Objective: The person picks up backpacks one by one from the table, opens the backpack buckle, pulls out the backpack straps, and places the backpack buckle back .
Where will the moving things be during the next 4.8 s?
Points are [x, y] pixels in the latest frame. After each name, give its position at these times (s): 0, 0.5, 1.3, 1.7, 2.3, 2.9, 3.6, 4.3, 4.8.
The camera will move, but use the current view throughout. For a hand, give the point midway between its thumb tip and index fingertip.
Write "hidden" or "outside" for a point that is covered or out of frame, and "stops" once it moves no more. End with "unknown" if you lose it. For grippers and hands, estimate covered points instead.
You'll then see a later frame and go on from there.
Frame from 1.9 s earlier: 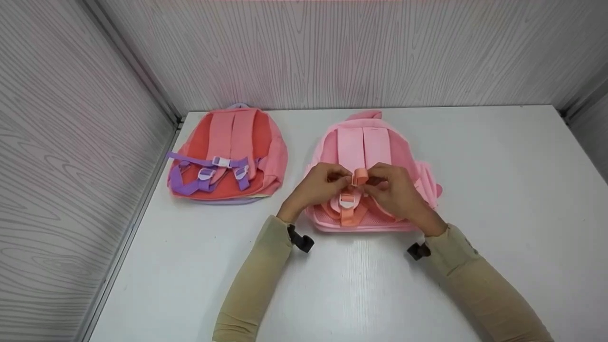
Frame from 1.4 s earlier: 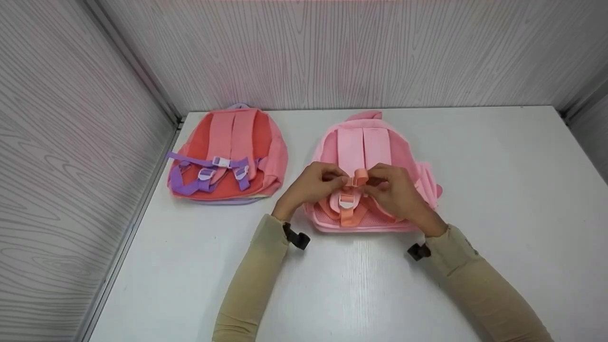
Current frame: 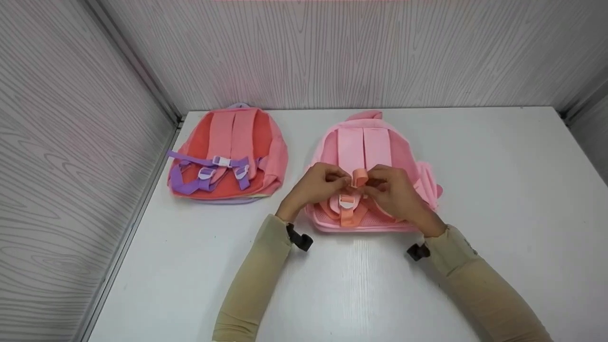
right hand: [354, 184] [354, 184] [353, 183] [353, 181] [353, 176] [342, 173] [346, 168] [351, 169] [359, 169]

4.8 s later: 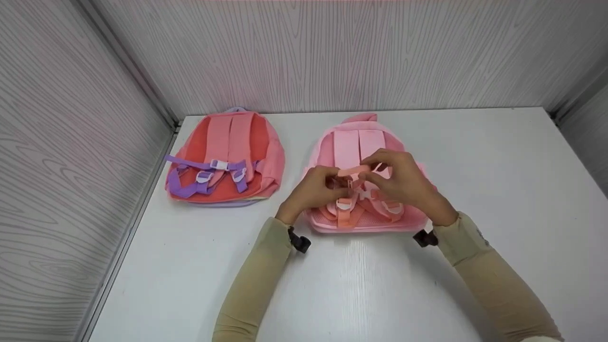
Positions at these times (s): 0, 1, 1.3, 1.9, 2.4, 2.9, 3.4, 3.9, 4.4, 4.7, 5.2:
left hand: [348, 185] [350, 184] [350, 184] [350, 185] [352, 183] [355, 184] [363, 184] [371, 182] [379, 181] [383, 181] [390, 182]
right hand: [356, 170] [379, 173] [386, 172] [404, 169] [410, 172] stops

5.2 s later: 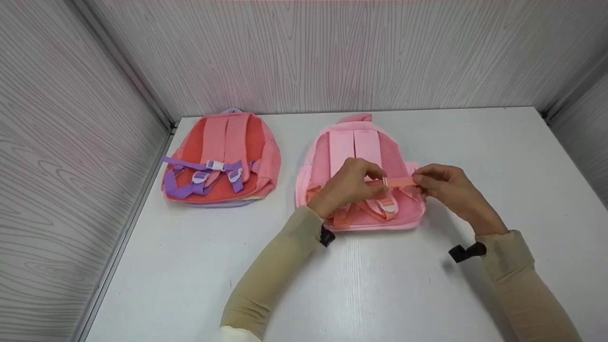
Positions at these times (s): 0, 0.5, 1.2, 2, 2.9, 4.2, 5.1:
left hand: [385, 180] [390, 179] [399, 178] [406, 177] [406, 181] [404, 183] [365, 178]

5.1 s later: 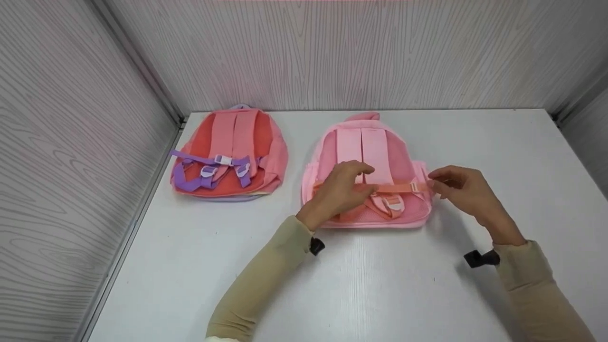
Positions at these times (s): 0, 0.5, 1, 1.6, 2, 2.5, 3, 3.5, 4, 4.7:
light pink backpack with orange straps: [366, 172] [366, 172] [366, 172] [367, 172] [368, 172] [380, 171] [397, 167] [411, 164] [418, 163] [431, 163]
left hand: [372, 175] [330, 168] [309, 181] [308, 194] [310, 194] [322, 193] [340, 189] [358, 187] [365, 186] [374, 183]
right hand: [424, 176] [429, 180] [424, 189] [422, 193] [423, 194] [434, 195] [451, 193] [467, 190] [473, 189] [487, 190]

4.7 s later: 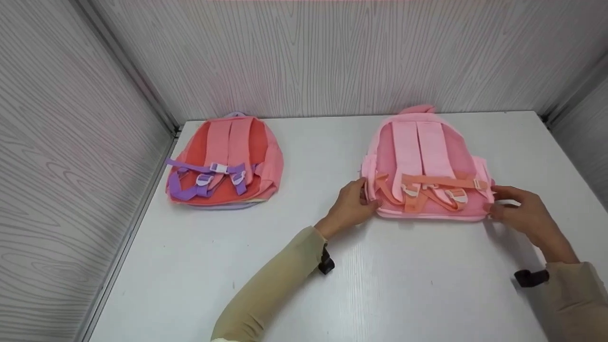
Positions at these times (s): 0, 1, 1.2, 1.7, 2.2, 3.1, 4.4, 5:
light pink backpack with orange straps: [426, 166] [453, 161] [460, 160] [473, 157] stops
left hand: [370, 187] [403, 187] [411, 183] [424, 177] [426, 175] [407, 160] [290, 154] [235, 155]
right hand: [482, 192] [515, 185] [524, 186] [540, 185] [544, 184] [537, 160] [371, 158] [329, 160]

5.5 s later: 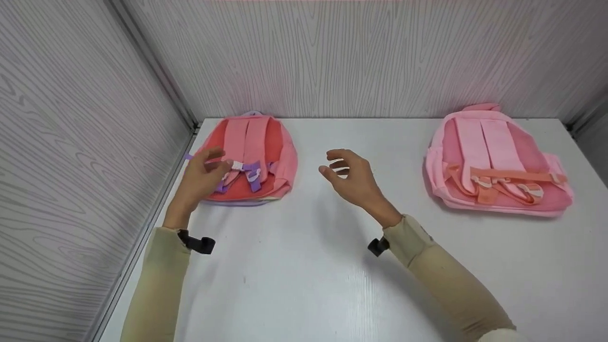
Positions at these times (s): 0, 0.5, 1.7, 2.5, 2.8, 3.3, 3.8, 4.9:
coral backpack with purple straps: [243, 161] [243, 161] [243, 160] [246, 162] [249, 163] [259, 166] [268, 167] [296, 174]
left hand: [224, 152] [189, 151] [183, 170] [188, 173] [192, 174] [202, 179] [213, 181] [240, 190]
right hand: [320, 157] [302, 153] [281, 171] [285, 174] [288, 176] [297, 177] [307, 180] [338, 191]

